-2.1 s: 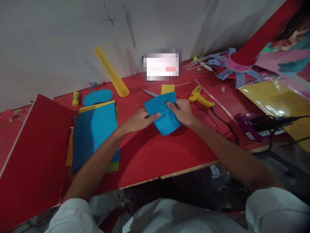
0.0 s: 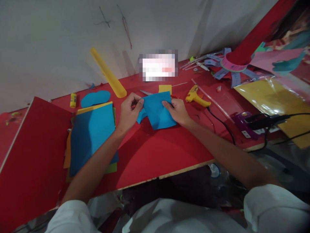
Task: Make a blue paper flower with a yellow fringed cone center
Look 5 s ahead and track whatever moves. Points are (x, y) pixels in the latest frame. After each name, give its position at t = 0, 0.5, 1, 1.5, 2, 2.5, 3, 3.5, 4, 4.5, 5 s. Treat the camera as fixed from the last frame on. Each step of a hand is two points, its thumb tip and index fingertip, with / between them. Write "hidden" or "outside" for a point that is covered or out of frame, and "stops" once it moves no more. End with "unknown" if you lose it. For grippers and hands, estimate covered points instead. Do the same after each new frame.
blue paper sheet: (159, 110) (161, 108) (161, 109) (158, 115) (155, 105) (164, 96) (154, 95) (157, 96) (155, 103) (154, 103) (158, 95)
left hand: (146, 98)/(141, 104) (147, 102)/(143, 103) (147, 102)/(142, 105) (150, 103)/(148, 104) (142, 104)/(133, 111) (153, 106)/(149, 113) (148, 105)/(146, 114) (151, 106)/(147, 113) (156, 110)/(150, 113) (157, 110)/(153, 119) (152, 108)/(150, 120)
right hand: (163, 101)/(172, 109) (167, 101)/(170, 109) (167, 102)/(168, 108) (162, 104)/(171, 113) (170, 94)/(172, 109) (157, 105)/(162, 118) (171, 94)/(169, 107) (161, 102)/(170, 111) (155, 108)/(162, 116) (155, 108)/(159, 120) (161, 100)/(162, 115)

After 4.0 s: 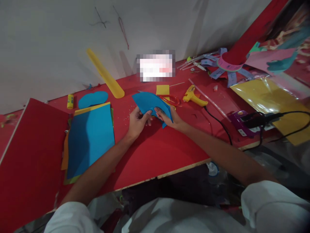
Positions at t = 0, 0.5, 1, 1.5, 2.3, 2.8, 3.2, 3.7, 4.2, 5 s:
blue paper sheet: (152, 104) (152, 103) (155, 95) (137, 88) (127, 80) (93, 49) (106, 56) (129, 69) (128, 69) (130, 71)
scissors with yellow and red handles: (169, 100) (169, 100) (169, 100) (169, 100) (155, 97) (149, 107) (153, 107) (154, 105) (153, 105) (156, 104)
left hand: (153, 110)/(148, 114) (154, 110)/(150, 120) (149, 109)/(148, 120) (141, 105)/(143, 118) (134, 100)/(136, 115) (117, 82)/(121, 99) (124, 88)/(127, 107) (138, 95)/(140, 112) (139, 95)/(140, 114) (136, 98)/(134, 116)
right hand: (153, 108)/(160, 117) (152, 108)/(157, 120) (158, 101)/(160, 115) (166, 104)/(166, 100) (162, 101)/(160, 97) (154, 116)/(155, 121) (156, 116)/(148, 122) (154, 112)/(153, 119) (153, 114)/(154, 120) (155, 111)/(156, 119)

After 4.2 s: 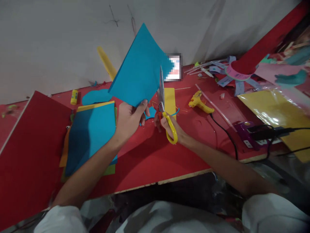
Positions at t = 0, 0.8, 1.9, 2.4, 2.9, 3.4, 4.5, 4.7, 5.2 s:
blue paper sheet: (141, 70) (142, 72) (143, 73) (143, 75) (142, 73) (142, 72) (140, 78) (138, 77) (136, 78)
left hand: (149, 98)/(148, 117) (145, 100)/(141, 118) (144, 101)/(136, 118) (142, 102)/(130, 116) (140, 98)/(126, 113) (138, 93)/(127, 109) (130, 93)/(124, 106) (129, 90)/(123, 102) (128, 89)/(120, 101)
right hand: (161, 117)/(160, 123) (163, 114)/(162, 122) (164, 114)/(163, 121) (165, 113)/(162, 120) (166, 113)/(161, 122) (168, 113)/(165, 123) (166, 114)/(164, 123) (163, 114)/(165, 123) (163, 115)/(165, 121)

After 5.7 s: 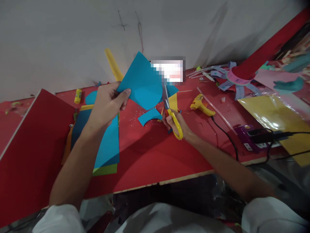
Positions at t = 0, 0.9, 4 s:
blue paper sheet: (142, 82) (138, 82) (133, 96)
left hand: (135, 90)/(124, 101) (129, 80)/(117, 96) (122, 83)/(108, 95)

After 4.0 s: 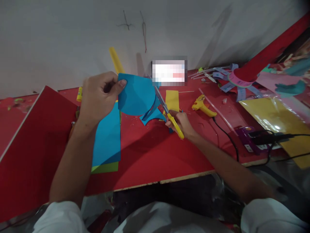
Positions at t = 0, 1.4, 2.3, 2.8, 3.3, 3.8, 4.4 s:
blue paper sheet: (137, 94) (140, 89) (159, 91) (144, 82) (138, 79) (145, 87) (145, 85)
scissors with yellow and red handles: hidden (169, 107) (176, 109) (173, 105) (167, 110) stops
left hand: (127, 81)/(113, 93) (129, 81)/(128, 85) (158, 104)/(149, 97) (154, 96)/(152, 101) (151, 93)/(151, 97) (161, 99)/(162, 106) (161, 98)/(158, 108)

